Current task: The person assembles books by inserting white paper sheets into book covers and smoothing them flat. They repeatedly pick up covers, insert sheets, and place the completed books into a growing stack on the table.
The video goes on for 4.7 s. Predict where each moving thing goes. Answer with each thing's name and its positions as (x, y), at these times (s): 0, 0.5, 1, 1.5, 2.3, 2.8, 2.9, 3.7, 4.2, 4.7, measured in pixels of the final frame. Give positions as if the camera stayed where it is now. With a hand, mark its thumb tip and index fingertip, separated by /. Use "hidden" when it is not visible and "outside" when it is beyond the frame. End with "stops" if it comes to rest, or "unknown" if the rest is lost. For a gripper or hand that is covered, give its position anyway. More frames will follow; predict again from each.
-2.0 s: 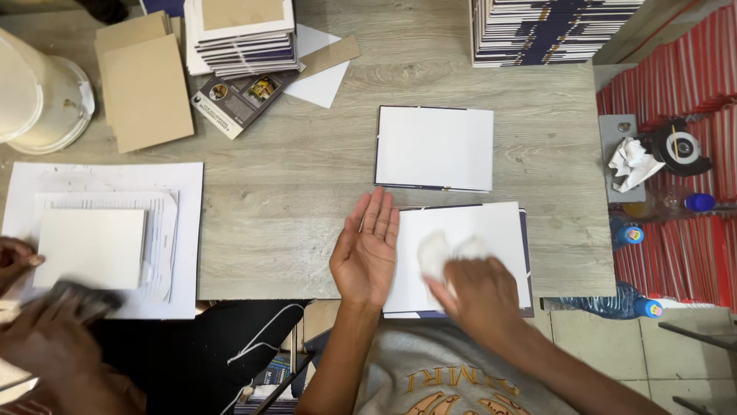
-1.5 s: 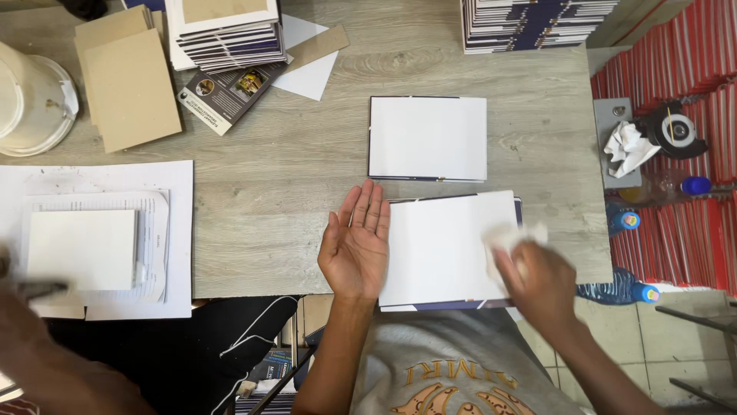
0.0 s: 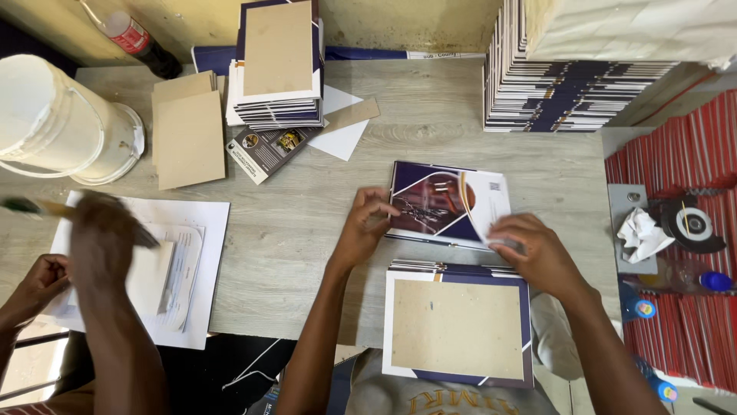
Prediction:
stack of lined book covers: (415, 168) (419, 172) (460, 195) (465, 208) (455, 200) (457, 200) (455, 199) (447, 207) (465, 216) (450, 212)
left hand: (387, 227)/(395, 216) (410, 198)/(411, 200) (406, 205)/(402, 180) (411, 217)/(414, 213) (413, 204)/(417, 198) (464, 201)/(461, 200) (462, 203)/(463, 203) (420, 223)/(417, 215) (464, 221)/(464, 212) (430, 197)/(424, 192)
right hand: (500, 250)/(491, 238) (483, 229)/(501, 204) (491, 217)/(504, 192) (498, 214)/(501, 211) (463, 209)/(462, 202) (479, 214)/(473, 208) (482, 220)/(476, 216) (485, 222)/(484, 221) (486, 225)/(492, 222) (478, 210)/(477, 195)

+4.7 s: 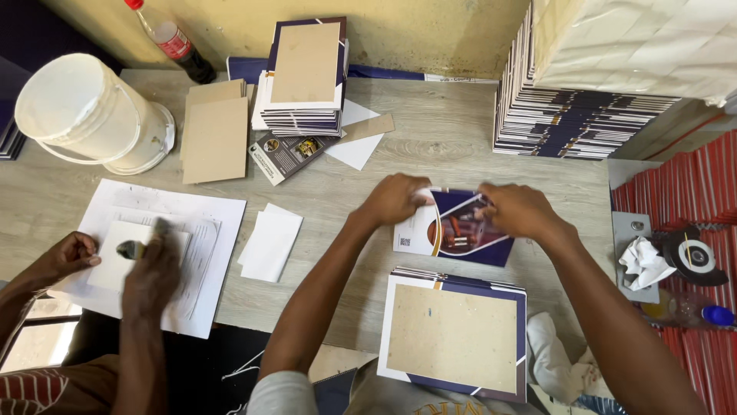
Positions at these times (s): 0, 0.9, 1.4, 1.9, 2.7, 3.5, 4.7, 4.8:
navy and white book cover: (453, 337) (453, 337) (453, 337) (453, 337) (453, 337) (455, 357) (453, 368) (453, 367)
white paper sheet: (271, 243) (267, 247) (258, 266) (358, 352) (445, 357) (451, 369) (452, 379) (453, 378)
left hand: (435, 209)/(430, 204) (268, 219)/(254, 214) (265, 231)/(265, 232) (375, 311)/(376, 302) (396, 314)/(385, 307) (392, 318)/(390, 297) (371, 324)/(378, 326) (370, 324)/(381, 311)
right hand: (481, 224)/(481, 211) (443, 235)/(453, 196) (467, 222)/(472, 201) (426, 315)/(421, 297) (519, 322)/(531, 324) (533, 335)/(532, 341) (550, 344)/(542, 357) (553, 343)/(547, 371)

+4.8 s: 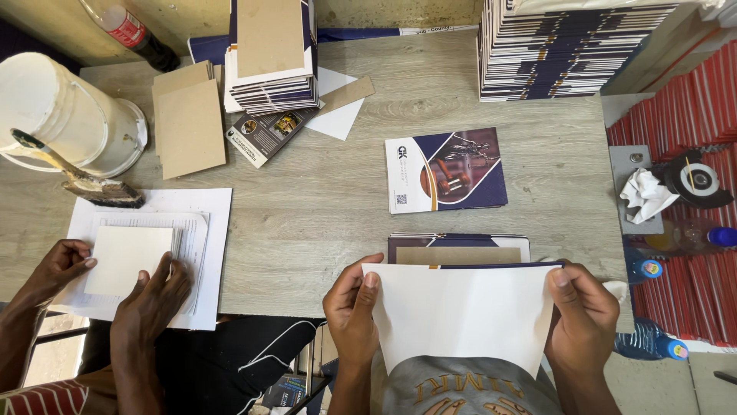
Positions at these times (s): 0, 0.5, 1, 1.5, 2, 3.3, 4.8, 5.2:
white wiping cloth: (615, 292) (615, 292) (615, 292) (615, 292) (615, 292) (373, 330) (552, 231) (552, 231)
navy and white book cover: (461, 315) (465, 313) (464, 259) (462, 281) (457, 278) (462, 283) (457, 278) (453, 168)
white paper sheet: (461, 317) (466, 314) (462, 260) (462, 281) (457, 279) (460, 284) (457, 277) (454, 168)
left hand: (371, 281)/(382, 268) (373, 274)/(378, 301) (397, 285)/(400, 268) (400, 315)/(387, 281) (491, 275)/(453, 224) (499, 322)/(499, 295) (415, 264)/(376, 234) (416, 161)/(378, 148)
right hand: (561, 277)/(557, 306) (551, 276)/(546, 302) (536, 302)/(537, 280) (528, 327)/(551, 291) (558, 307)/(563, 292) (396, 350)/(398, 356) (519, 265)/(532, 238) (501, 160)/(523, 129)

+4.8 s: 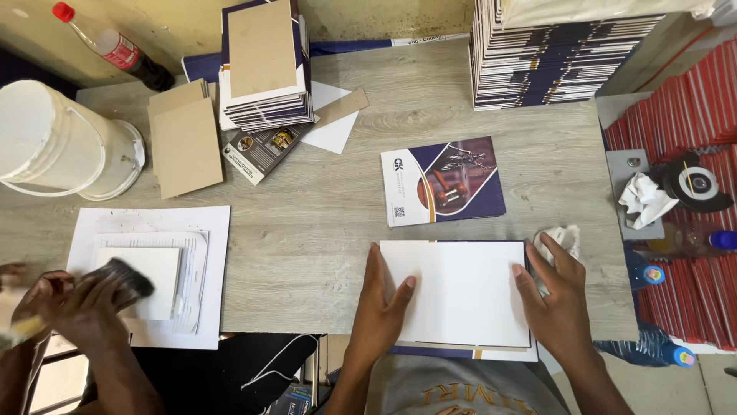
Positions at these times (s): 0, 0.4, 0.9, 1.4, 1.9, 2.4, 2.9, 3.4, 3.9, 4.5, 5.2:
stack of lined book covers: (442, 182) (446, 176) (450, 167) (456, 157) (458, 168) (453, 167) (439, 180) stops
navy and white book cover: (456, 293) (448, 182) (445, 188) hidden hidden hidden hidden hidden hidden hidden hidden
white paper sheet: (456, 293) (448, 182) (445, 188) hidden hidden hidden hidden hidden hidden hidden hidden
stack of unlined book covers: (463, 352) (463, 352) (463, 352) (463, 352) (463, 352) (463, 352) (463, 352) (463, 352) (463, 352) (463, 352) (463, 307)
left hand: (412, 283)/(373, 251) (409, 179)/(372, 164) (402, 177)/(397, 170) (406, 176)/(400, 152) (403, 185)/(401, 173) (400, 183)/(395, 176) (373, 152)/(389, 167) (390, 204)/(383, 180) (392, 201)/(377, 180) (385, 203)/(370, 191) (394, 288)/(385, 258)
right hand: (517, 278)/(530, 250) (494, 173)/(516, 140) (485, 185)/(494, 169) (491, 180)/(509, 142) (496, 178)/(509, 158) (498, 186)/(513, 178) (483, 179)/(486, 163) (477, 176)/(483, 167) (476, 167)/(497, 152) (558, 233)/(548, 229) (543, 295)/(531, 250)

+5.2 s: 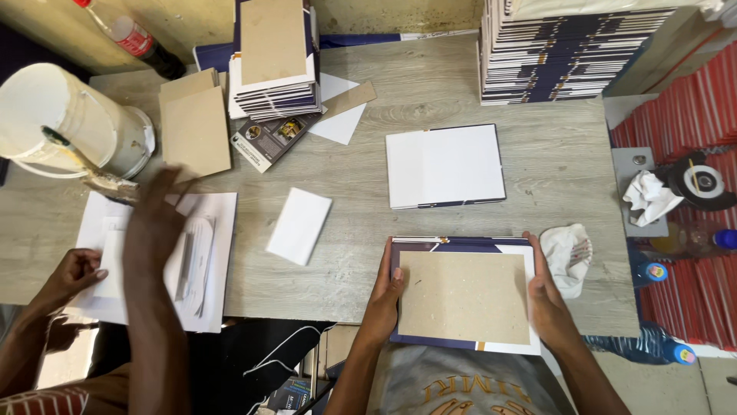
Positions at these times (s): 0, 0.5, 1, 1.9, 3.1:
white paper sheet: (299, 226) (306, 220) (315, 228) (442, 357) (467, 315)
left hand: (396, 273)/(389, 245) (303, 201)/(290, 193) (292, 212)/(305, 205) (381, 315)/(374, 312) (396, 275)/(398, 264)
right hand: (546, 284)/(534, 243) (563, 258)/(547, 255) (572, 256)/(558, 257) (536, 362)/(541, 355) (545, 280)/(548, 274)

